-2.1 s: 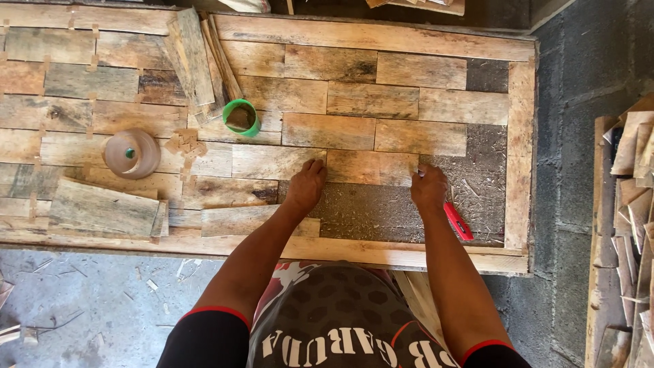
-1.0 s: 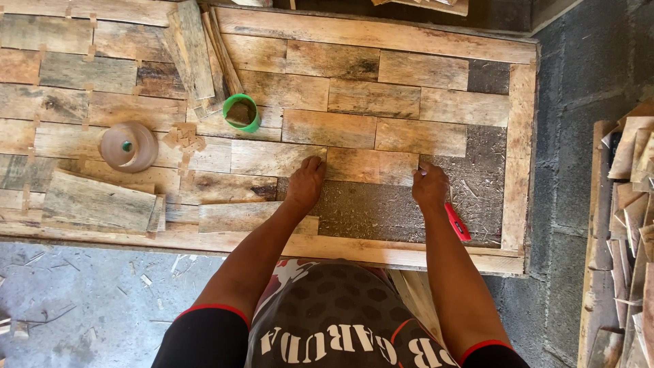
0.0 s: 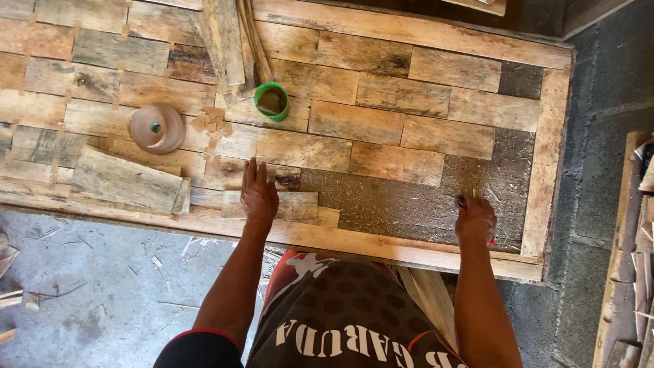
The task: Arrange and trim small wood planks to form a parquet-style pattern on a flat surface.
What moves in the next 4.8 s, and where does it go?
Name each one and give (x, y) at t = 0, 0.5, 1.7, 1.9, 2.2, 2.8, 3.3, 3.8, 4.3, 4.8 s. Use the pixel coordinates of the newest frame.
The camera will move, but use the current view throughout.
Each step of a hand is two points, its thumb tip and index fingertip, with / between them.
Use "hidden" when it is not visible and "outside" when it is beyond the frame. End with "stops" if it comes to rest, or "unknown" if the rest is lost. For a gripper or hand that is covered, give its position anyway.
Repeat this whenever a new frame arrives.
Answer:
red utility knife: (472, 215) (398, 215) (400, 216) (400, 216) (400, 216) (400, 216) (400, 216) (393, 214) (391, 211) (288, 201)
left hand: (271, 181)/(263, 163) (279, 179)/(261, 160) (268, 168)/(259, 147) (270, 169)/(259, 147) (270, 170)/(258, 147) (271, 170)/(258, 146) (270, 169)/(258, 147) (254, 166)/(240, 147) (196, 211)/(192, 206) (166, 210)/(157, 207)
right hand: (461, 209)/(462, 197) (383, 217)/(376, 206) (344, 189)/(341, 163) (343, 188)/(341, 162) (343, 189)/(341, 163) (340, 189)/(340, 162) (357, 193)/(366, 162) (378, 217)/(386, 199) (388, 213)/(385, 205) (279, 210)/(277, 197)

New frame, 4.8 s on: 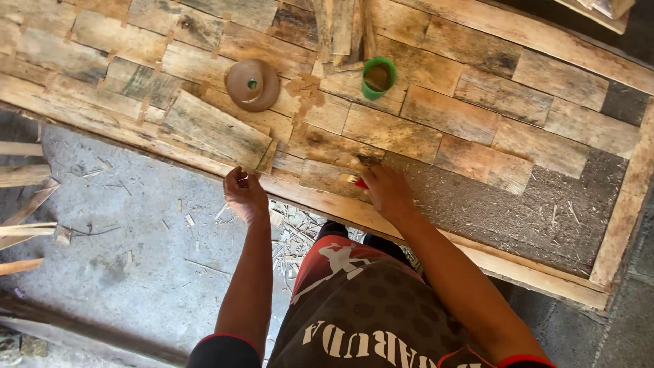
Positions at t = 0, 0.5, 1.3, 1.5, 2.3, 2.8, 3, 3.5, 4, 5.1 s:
red utility knife: (366, 185) (352, 179) (355, 178) (355, 179) (368, 180) stops
pale wood plank with dark streaks: (218, 132) (218, 132) (213, 131) (213, 132) (310, 124) (512, 184) (539, 196) (569, 203) stops
left hand: (251, 171)/(242, 167) (264, 161)/(230, 136) (260, 163)/(237, 135) (249, 161)/(237, 140) (250, 166)/(258, 158) (450, 174)/(453, 178) (483, 186)/(481, 186) (503, 213)/(519, 194) (508, 209)/(522, 193) (509, 209)/(520, 193)
right hand: (366, 192)/(366, 179) (351, 185)/(347, 169) (353, 195)/(350, 173) (357, 198)/(356, 175) (408, 202)/(414, 180) (510, 209)/(508, 208) (530, 216)/(528, 217) (562, 219)/(561, 221) (558, 215)/(555, 217) (570, 219)/(569, 223)

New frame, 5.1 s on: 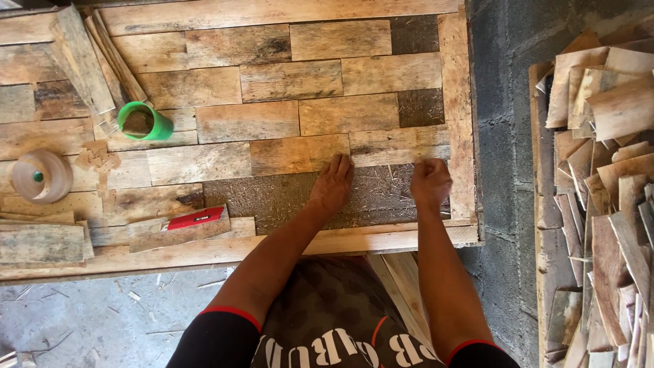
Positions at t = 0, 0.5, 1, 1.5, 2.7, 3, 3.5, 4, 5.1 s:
left hand: (345, 183)/(350, 161) (345, 183)/(350, 161) (341, 182)/(350, 160) (341, 183)/(351, 160) (337, 184)/(350, 160) (340, 186)/(350, 160) (340, 185)/(349, 160) (340, 186)/(350, 161) (327, 184)/(333, 160)
right hand: (420, 160)/(423, 163) (447, 164)/(454, 136) (448, 165)/(449, 139) (447, 165)/(447, 139) (449, 165)/(448, 137) (449, 163)/(447, 138) (449, 168)/(444, 139) (447, 168)/(444, 137) (413, 147)/(431, 122)

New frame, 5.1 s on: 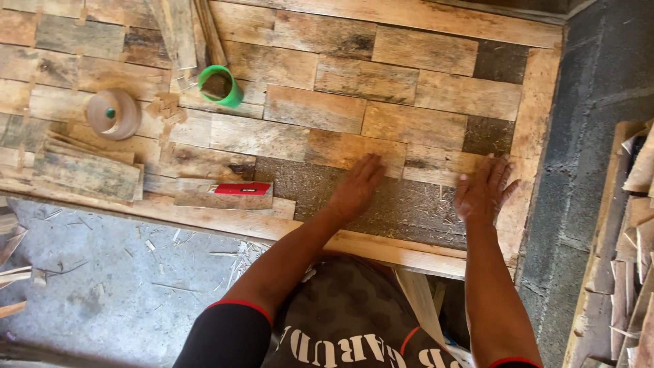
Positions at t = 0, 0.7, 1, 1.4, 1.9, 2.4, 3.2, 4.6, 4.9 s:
red utility knife: (240, 189) (240, 189) (240, 189) (240, 189) (240, 189) (240, 189) (240, 189) (280, 176) (284, 161)
left hand: (369, 187)/(382, 165) (297, 173)/(296, 144) (298, 168)/(297, 143) (294, 160)/(297, 141) (289, 158)/(297, 140) (291, 154)/(300, 141) (284, 151)/(302, 143) (292, 136)/(303, 141) (288, 137)/(303, 139)
right hand: (465, 174)/(490, 154) (369, 169)/(394, 148) (368, 169)/(393, 148) (370, 169)/(393, 149) (371, 168)/(395, 147) (373, 168)/(396, 146) (324, 174)/(332, 167) (274, 191)/(289, 169) (281, 175)/(289, 149)

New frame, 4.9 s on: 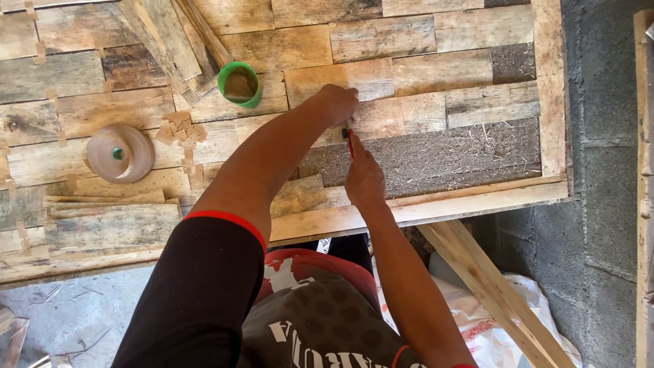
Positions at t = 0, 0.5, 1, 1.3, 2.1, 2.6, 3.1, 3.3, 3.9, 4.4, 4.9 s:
red utility knife: (352, 146) (352, 134) (351, 133) (352, 133) (357, 159) (443, 129) (458, 120) (461, 119) (474, 118) (476, 120) (478, 122)
orange-brown wood plank: (396, 117) (396, 117) (396, 117) (396, 117) (396, 117) (396, 117) (390, 118) (388, 119) (399, 117) (380, 121) (381, 122)
left hand: (336, 124)/(351, 121) (335, 121)/(353, 125) (343, 122)/(352, 126) (345, 124)/(352, 121) (343, 125)/(351, 126) (330, 137)/(335, 128) (348, 139)/(340, 134) (347, 138)/(341, 138) (352, 135)/(352, 135) (334, 146)/(331, 142) (339, 145)/(331, 138)
right hand: (353, 161)/(356, 132) (358, 161)/(356, 127) (359, 159)/(356, 130) (359, 160)/(356, 131) (366, 187)/(366, 156) (434, 149)/(444, 126) (443, 138)/(450, 118) (444, 137)/(449, 119) (450, 132)/(452, 117) stops

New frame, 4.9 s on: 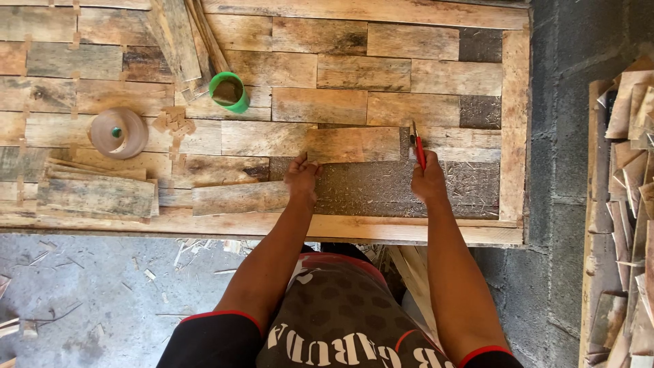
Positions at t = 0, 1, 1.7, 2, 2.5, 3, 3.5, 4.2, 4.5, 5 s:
red utility knife: (419, 150) (416, 152) (420, 151) (422, 151) (422, 152) (422, 151) (421, 153) (410, 154) (359, 159) (320, 148)
orange-brown wood plank: (354, 145) (361, 141) (362, 141) (362, 140) (362, 141) (362, 141) (363, 144) (280, 191) (267, 196) (260, 191)
left hand: (315, 161)/(309, 154) (319, 155)/(317, 149) (318, 156)/(318, 149) (319, 155)/(318, 150) (319, 156)/(318, 151) (325, 160)/(319, 160) (323, 157)/(323, 159) (232, 191)/(231, 191) (220, 184)/(221, 186) (293, 160)/(299, 143)
right hand: (417, 164)/(421, 152) (414, 165)/(418, 152) (416, 164)/(419, 151) (417, 164)/(420, 151) (416, 165)/(419, 152) (416, 165)/(418, 152) (415, 166)/(418, 153) (405, 166)/(407, 155) (356, 170)/(365, 151) (320, 166)/(327, 137)

